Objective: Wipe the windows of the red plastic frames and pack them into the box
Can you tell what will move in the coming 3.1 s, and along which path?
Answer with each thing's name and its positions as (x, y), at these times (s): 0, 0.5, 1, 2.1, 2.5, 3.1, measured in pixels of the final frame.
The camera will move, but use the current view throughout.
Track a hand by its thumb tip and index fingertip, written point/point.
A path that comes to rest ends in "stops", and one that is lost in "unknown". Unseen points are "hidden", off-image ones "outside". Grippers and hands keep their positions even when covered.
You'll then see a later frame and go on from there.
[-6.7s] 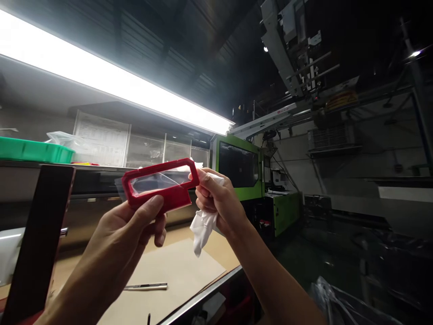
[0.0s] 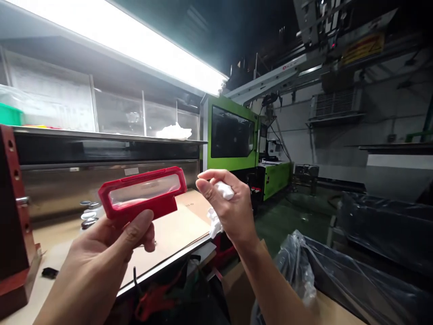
red plastic frame with clear window: hidden (106, 186) (107, 179) (78, 143) (32, 60) outside
white wiping cloth: (219, 208) (196, 181) (153, 213) (137, 198) (100, 176) (94, 160)
right hand: (197, 182)/(198, 182) (161, 163)/(165, 166) (122, 196)/(122, 195) (115, 130)/(134, 149) (66, 87)/(115, 118) (103, 58)/(121, 90)

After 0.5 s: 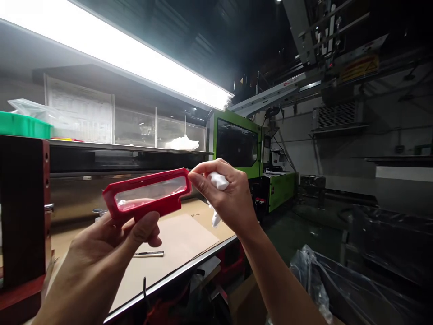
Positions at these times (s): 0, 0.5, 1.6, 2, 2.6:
red plastic frame with clear window: (147, 196) (141, 189) (129, 161) (114, 105) (92, 83)
white wiping cloth: (217, 192) (182, 220) (171, 206) (148, 188) (144, 175)
right hand: (189, 177)/(191, 179) (158, 205)/(156, 204) (158, 151)/(167, 165) (132, 122)/(159, 142) (158, 101)/(165, 121)

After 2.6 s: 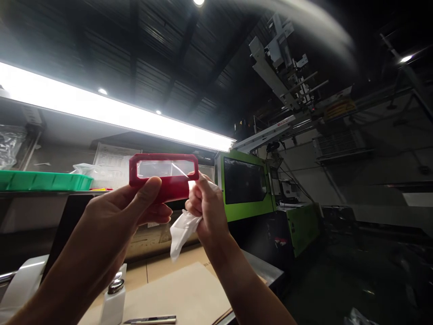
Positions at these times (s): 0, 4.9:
white wiping cloth: (184, 227) outside
left hand: (164, 182)/(165, 190) outside
right hand: (194, 176)/(197, 186) outside

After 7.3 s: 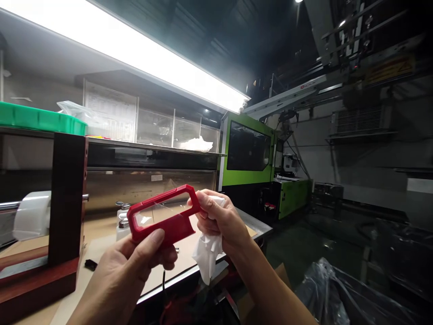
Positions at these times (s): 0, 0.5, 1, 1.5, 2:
red plastic frame with clear window: (164, 216) (167, 198) (171, 137) (158, 75) (149, 111)
white wiping cloth: (208, 247) (205, 247) (199, 214) (190, 185) (193, 198)
left hand: (163, 228)/(167, 240) (166, 198)/(171, 209) (172, 154)/(173, 164) (153, 96)/(158, 122) (141, 126)/(152, 139)
right hand: (198, 192)/(193, 208) (196, 181)/(195, 196) (187, 150)/(199, 158) (176, 106)/(186, 107) (212, 125)/(208, 144)

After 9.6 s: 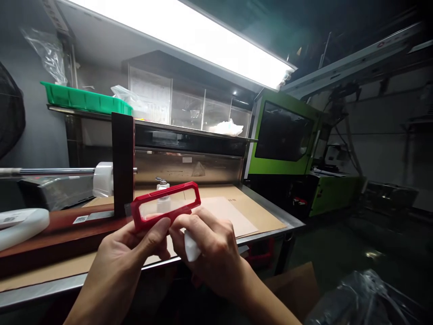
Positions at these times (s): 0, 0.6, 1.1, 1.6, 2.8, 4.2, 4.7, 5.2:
red plastic frame with clear window: (166, 207) (156, 195) (172, 189) (187, 141) hidden (141, 182) outside hidden
white wiping cloth: (191, 246) (221, 223) (224, 240) (219, 218) (223, 131) (179, 212) outside outside
left hand: (168, 223)/(169, 231) (158, 201)/(155, 219) (176, 197)/(166, 224) (183, 154)/(180, 165) unknown
right hand: (177, 231)/(172, 234) (206, 172)/(194, 183) (215, 168)/(205, 182) (211, 140)/(212, 151) unknown

